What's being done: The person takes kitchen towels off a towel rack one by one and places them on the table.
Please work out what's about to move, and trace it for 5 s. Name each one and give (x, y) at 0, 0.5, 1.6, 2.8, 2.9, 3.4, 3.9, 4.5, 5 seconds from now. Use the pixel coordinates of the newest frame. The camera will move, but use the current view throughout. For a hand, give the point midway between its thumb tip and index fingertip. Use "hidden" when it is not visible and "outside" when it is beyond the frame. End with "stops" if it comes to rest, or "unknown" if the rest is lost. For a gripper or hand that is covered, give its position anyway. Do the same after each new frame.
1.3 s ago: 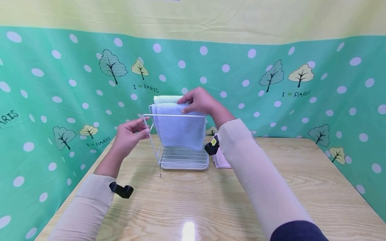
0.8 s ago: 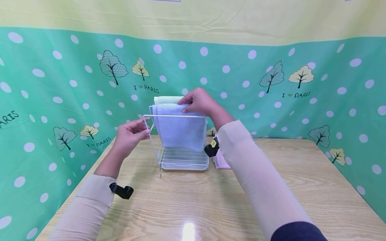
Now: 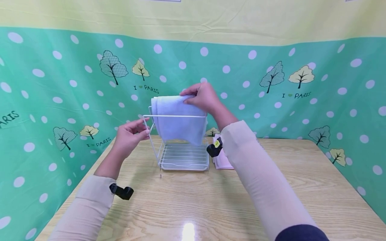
light blue towel: (180, 119) (180, 113) (184, 103) (195, 83) (197, 81) (209, 73) (223, 78) (238, 89) (248, 101)
right hand: (179, 98) (181, 93) (191, 83) (211, 61) (213, 60) (232, 53) (245, 55) (259, 67) (266, 78)

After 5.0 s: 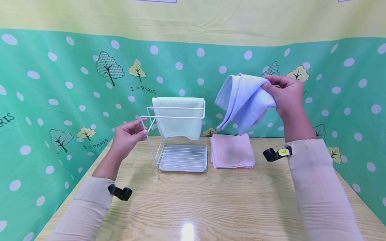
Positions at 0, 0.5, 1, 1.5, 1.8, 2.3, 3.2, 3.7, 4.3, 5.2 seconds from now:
light blue towel: (244, 101) (248, 110) (252, 118) (257, 124) (259, 126) (258, 128) (263, 137) (272, 141) (278, 148) (278, 151)
right hand: (261, 78) (263, 89) (266, 97) (271, 104) (275, 108) (274, 112) (282, 125) (291, 132) (297, 140) (297, 148)

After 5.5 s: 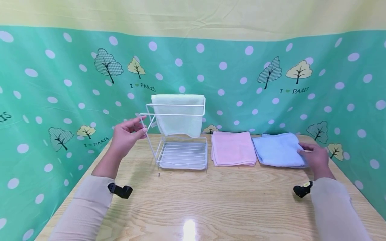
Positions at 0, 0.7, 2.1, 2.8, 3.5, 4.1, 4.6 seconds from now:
left hand: (143, 123) (143, 123) (143, 123) (140, 116) stops
right hand: (300, 148) (301, 146) (272, 130) (256, 125) (244, 118) (233, 113) (226, 108)

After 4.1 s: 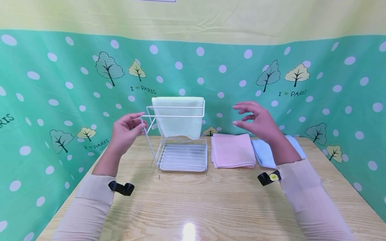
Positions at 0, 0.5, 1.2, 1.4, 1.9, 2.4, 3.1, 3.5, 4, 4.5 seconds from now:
right hand: (233, 115) (225, 109) (215, 102) (211, 100) (206, 96) (200, 96) (186, 96) (184, 95) (181, 95) (179, 96)

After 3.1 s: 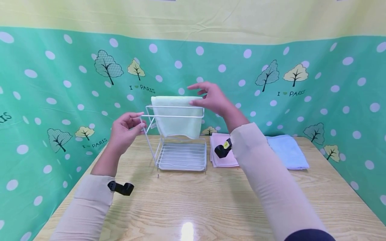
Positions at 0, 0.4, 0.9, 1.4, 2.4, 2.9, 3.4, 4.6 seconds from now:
light green towel: (177, 116) (177, 116) (177, 116) (177, 116) (178, 118) (179, 114) (180, 109) (186, 97)
right hand: (186, 95) (184, 94) (180, 94) (179, 96) (179, 100) (179, 95) (182, 89) (191, 75)

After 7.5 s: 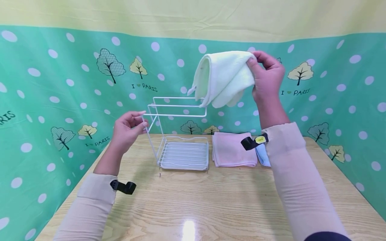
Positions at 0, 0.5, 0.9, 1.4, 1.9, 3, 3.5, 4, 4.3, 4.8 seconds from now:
light green towel: (223, 78) (234, 81) (241, 84) (243, 97) (247, 110) (248, 140) (248, 154) (242, 164) (237, 173) (245, 173)
right hand: (248, 51) (260, 55) (268, 61) (269, 73) (270, 88) (268, 118) (265, 133) (256, 142) (251, 149) (258, 152)

